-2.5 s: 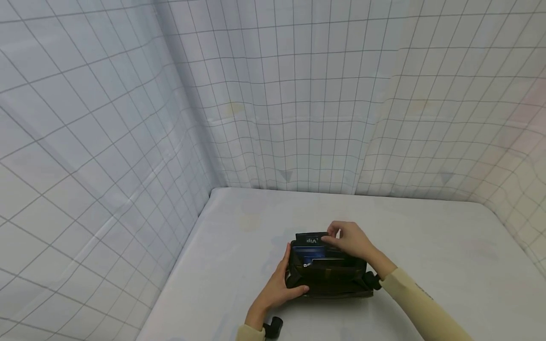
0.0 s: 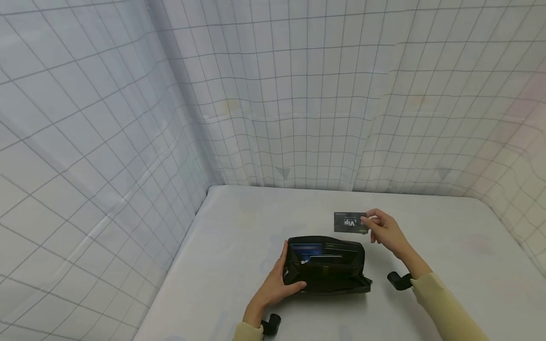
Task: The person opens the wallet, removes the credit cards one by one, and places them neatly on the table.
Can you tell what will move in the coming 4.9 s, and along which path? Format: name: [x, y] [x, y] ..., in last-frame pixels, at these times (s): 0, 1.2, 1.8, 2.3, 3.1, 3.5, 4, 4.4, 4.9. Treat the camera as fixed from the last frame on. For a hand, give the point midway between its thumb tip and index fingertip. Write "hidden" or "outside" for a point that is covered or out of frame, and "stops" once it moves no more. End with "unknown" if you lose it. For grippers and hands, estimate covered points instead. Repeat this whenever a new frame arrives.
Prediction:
black VIP card: [351, 223] [377, 238] [380, 241] stops
right hand: [353, 218] [378, 233] [381, 237] [384, 242] [383, 243] [383, 244] [384, 245] [383, 244] [377, 238]

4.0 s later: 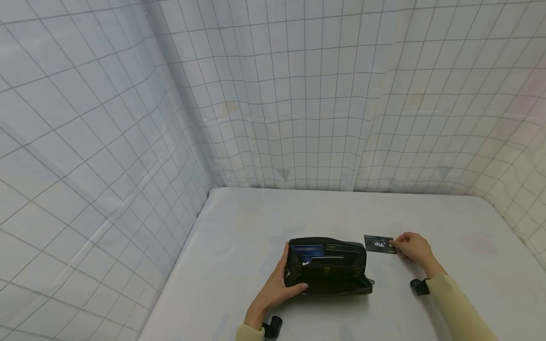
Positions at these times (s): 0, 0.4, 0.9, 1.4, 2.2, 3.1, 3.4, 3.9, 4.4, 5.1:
right hand: [385, 245] [385, 244] [379, 238] [348, 234] [341, 249] stops

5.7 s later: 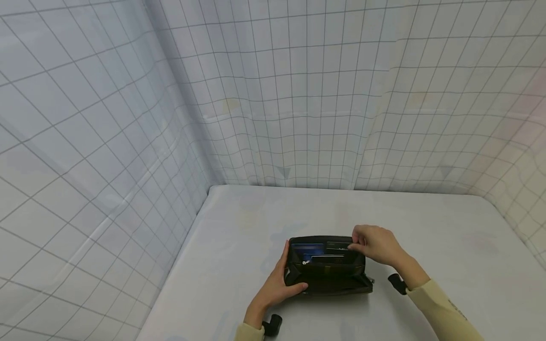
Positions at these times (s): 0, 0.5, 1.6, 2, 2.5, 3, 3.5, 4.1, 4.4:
black VIP card: [341, 246] [342, 247] [342, 245] [342, 244] [343, 243] [343, 239] [344, 238] [346, 235] [348, 234]
right hand: [344, 247] [346, 245] [348, 249] [349, 247] [349, 245] [349, 244] [348, 240] [349, 236] [351, 234]

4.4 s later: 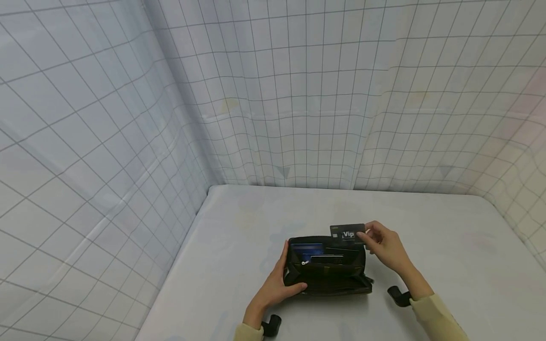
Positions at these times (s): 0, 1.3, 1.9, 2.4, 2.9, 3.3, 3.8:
black VIP card: [348, 234] [370, 227] [388, 229] [404, 233] [411, 238] [412, 242] [412, 244]
right hand: [351, 234] [372, 225] [393, 226] [406, 229] [412, 235] [415, 238] [418, 241]

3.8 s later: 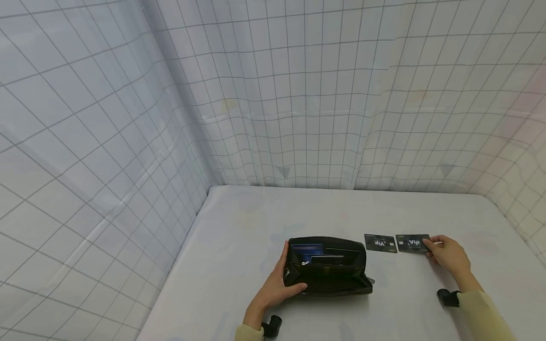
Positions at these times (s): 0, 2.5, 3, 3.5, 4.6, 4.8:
right hand: [419, 241] [420, 247] [420, 247] [419, 246] [360, 224] [339, 235]

